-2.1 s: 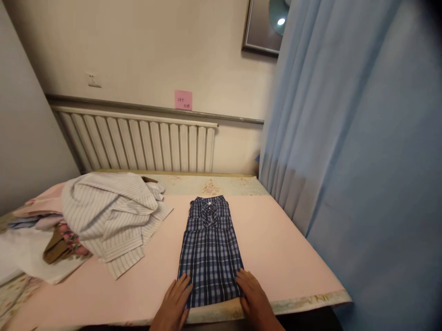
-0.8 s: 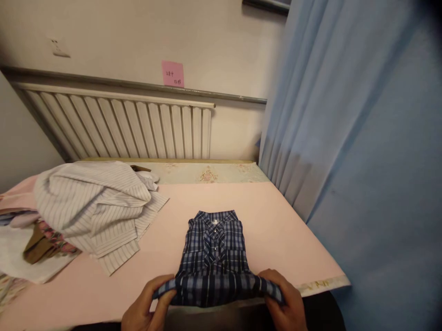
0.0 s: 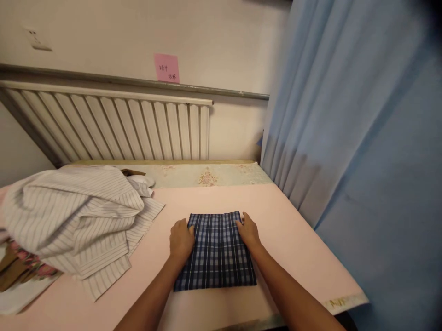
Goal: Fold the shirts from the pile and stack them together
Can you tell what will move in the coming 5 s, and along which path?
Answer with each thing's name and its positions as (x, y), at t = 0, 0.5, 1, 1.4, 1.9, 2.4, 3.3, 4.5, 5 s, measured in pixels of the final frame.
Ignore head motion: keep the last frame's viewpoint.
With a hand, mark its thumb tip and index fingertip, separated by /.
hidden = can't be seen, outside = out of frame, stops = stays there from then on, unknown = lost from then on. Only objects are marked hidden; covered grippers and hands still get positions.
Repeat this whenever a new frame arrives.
left hand: (192, 225)/(188, 220) (210, 253)/(209, 238) (194, 263)/(195, 246) (175, 265)/(178, 255) (176, 274)/(177, 263) (177, 280)/(179, 267) (174, 285)/(178, 269) stops
right hand: (238, 220)/(239, 212) (221, 256)/(221, 241) (236, 261)/(235, 245) (246, 270)/(242, 255) (257, 269)/(254, 260) (254, 274)/(251, 263) (257, 279)/(250, 266) stops

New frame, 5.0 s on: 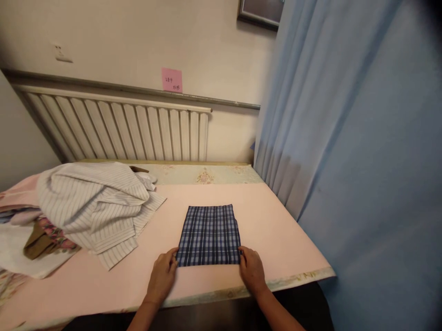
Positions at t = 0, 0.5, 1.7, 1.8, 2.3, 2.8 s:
right hand: (244, 255)/(239, 248) (244, 255)/(239, 248) (244, 255)/(239, 248) (245, 255)/(239, 247) (246, 240)/(244, 239) unknown

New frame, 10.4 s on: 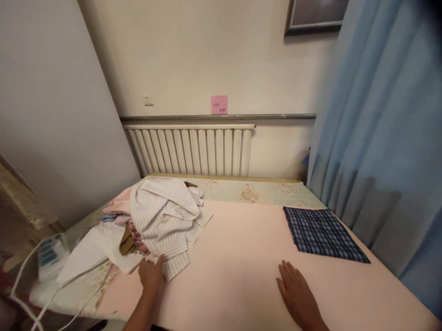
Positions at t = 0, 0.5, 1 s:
white striped shirt: (166, 219) (166, 218) (181, 220)
left hand: (161, 251)/(147, 254) (174, 238)/(171, 239) (199, 242)/(201, 238)

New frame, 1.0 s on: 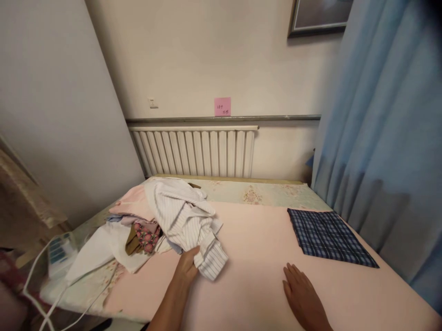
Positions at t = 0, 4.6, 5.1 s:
white striped shirt: (185, 221) (215, 274) (310, 267)
right hand: (286, 284)/(284, 269) (221, 238)/(224, 241) (337, 244)/(356, 256)

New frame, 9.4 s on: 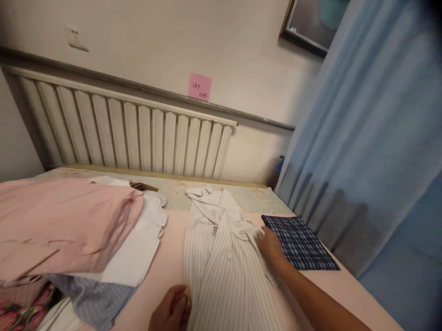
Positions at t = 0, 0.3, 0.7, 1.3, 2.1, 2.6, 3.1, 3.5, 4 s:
white striped shirt: (222, 259) (229, 270) (231, 279) (238, 297) (243, 291) (237, 285) (237, 291) (240, 300) (245, 314)
left hand: (188, 291)/(189, 291) (191, 293)/(189, 291) (196, 307)/(195, 312) outside (209, 322)/(205, 315) unknown
right hand: (261, 235)/(262, 228) (289, 301)/(287, 306) (281, 320)/outside (305, 328)/outside outside outside outside outside outside

